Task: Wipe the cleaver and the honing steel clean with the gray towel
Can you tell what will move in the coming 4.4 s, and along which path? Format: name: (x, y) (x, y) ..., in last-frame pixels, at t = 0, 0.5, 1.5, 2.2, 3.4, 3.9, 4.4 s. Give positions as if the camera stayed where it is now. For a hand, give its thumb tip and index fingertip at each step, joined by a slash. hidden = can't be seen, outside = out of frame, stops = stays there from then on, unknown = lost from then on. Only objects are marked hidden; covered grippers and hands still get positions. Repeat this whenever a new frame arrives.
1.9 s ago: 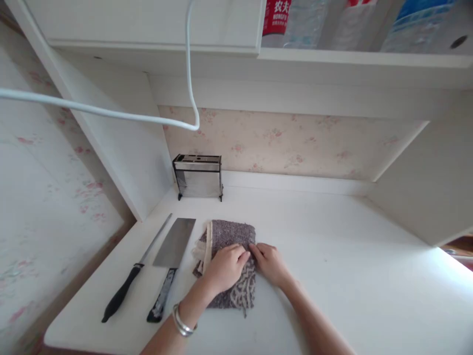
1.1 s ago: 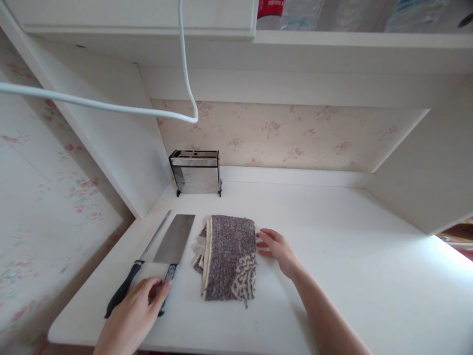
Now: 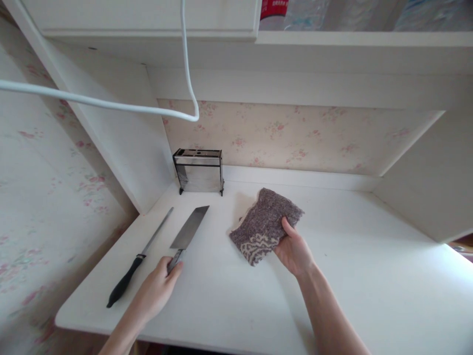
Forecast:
steel cleaver with dark handle: (185, 235) (243, 239) (273, 231) (255, 223) (248, 215) (270, 236) (251, 211)
gray patterned towel: (266, 226) (253, 206) (314, 219) (267, 229) (268, 230) (306, 223) (311, 220)
left hand: (180, 263)/(176, 267) (247, 251)/(245, 246) (247, 262)/(254, 254) (242, 242)/(247, 252) (244, 248)/(243, 242) (249, 266)/(256, 254) (243, 248)/(242, 246)
right hand: (282, 218)/(274, 211) (282, 231)/(273, 227) (309, 216)/(307, 214) (270, 231)/(264, 231) (273, 228)/(265, 226) (301, 219)/(302, 218) (325, 220)/(316, 211)

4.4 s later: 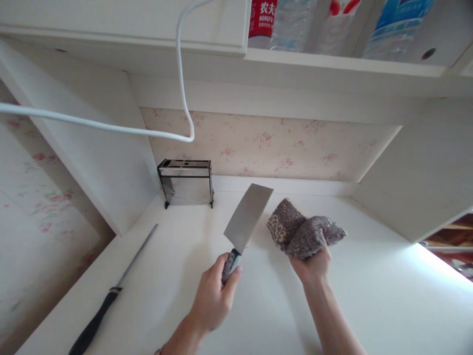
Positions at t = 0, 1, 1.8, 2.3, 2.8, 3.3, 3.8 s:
steel cleaver with dark handle: (245, 227) (268, 252) (250, 234) (264, 256) (228, 237) (246, 249) (239, 237)
gray patterned towel: (304, 231) hidden (261, 250) (321, 237) (278, 246) (263, 248) (259, 257)
left hand: (238, 269)/(237, 267) (243, 270)/(249, 284) (239, 286)/(250, 270) (238, 294)/(247, 277) (210, 277)/(224, 274) (231, 284)/(240, 294) (225, 278)/(236, 286)

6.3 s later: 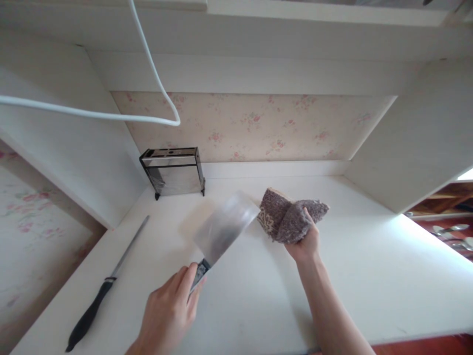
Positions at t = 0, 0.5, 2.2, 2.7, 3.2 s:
steel cleaver with dark handle: (220, 235) (233, 225) (245, 242) (183, 223) (188, 226)
gray patterned towel: (291, 217) (248, 238) hidden (280, 224) (238, 255)
left hand: (200, 285)/(202, 270) (214, 265)/(225, 270) (214, 282)/(232, 263) (184, 272)/(181, 257) (190, 281)/(185, 257)
right hand: (301, 210)/(293, 206) (245, 244)/(243, 234) unknown

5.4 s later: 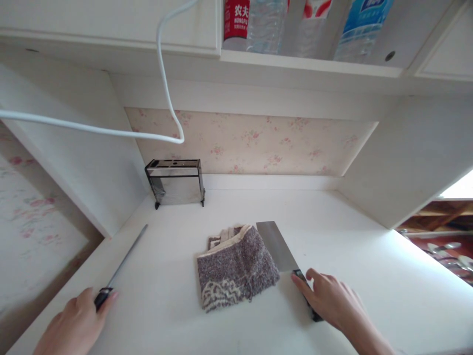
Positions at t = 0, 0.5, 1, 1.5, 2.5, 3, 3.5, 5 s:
gray patterned towel: (236, 266) (230, 265) (220, 265) (225, 253) (253, 245) (241, 252) (283, 205) hidden
honing steel with black handle: (109, 286) (119, 277) (179, 259) (178, 262) (232, 259) (232, 281) (222, 286) (237, 263)
left hand: (110, 288)/(98, 289) (122, 287)/(118, 296) (181, 274)/(181, 282) (180, 277)/(181, 286) (234, 276)/(235, 274) (236, 290)/(236, 287) (221, 300)/(217, 320) (235, 286)/(231, 270)
right hand: (296, 276)/(307, 288) (250, 282)/(259, 254) (236, 252)/(241, 236) (224, 286)/(223, 249) (271, 251)/(248, 248) (247, 243)/(247, 241) (296, 199)/(284, 192) unknown

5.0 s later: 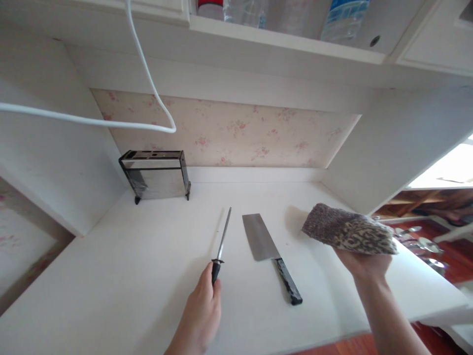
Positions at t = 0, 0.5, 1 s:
honing steel with black handle: (219, 256) (224, 252) (229, 258)
left hand: (216, 280)/(214, 264) (221, 274)/(219, 258) (229, 286)/(226, 262)

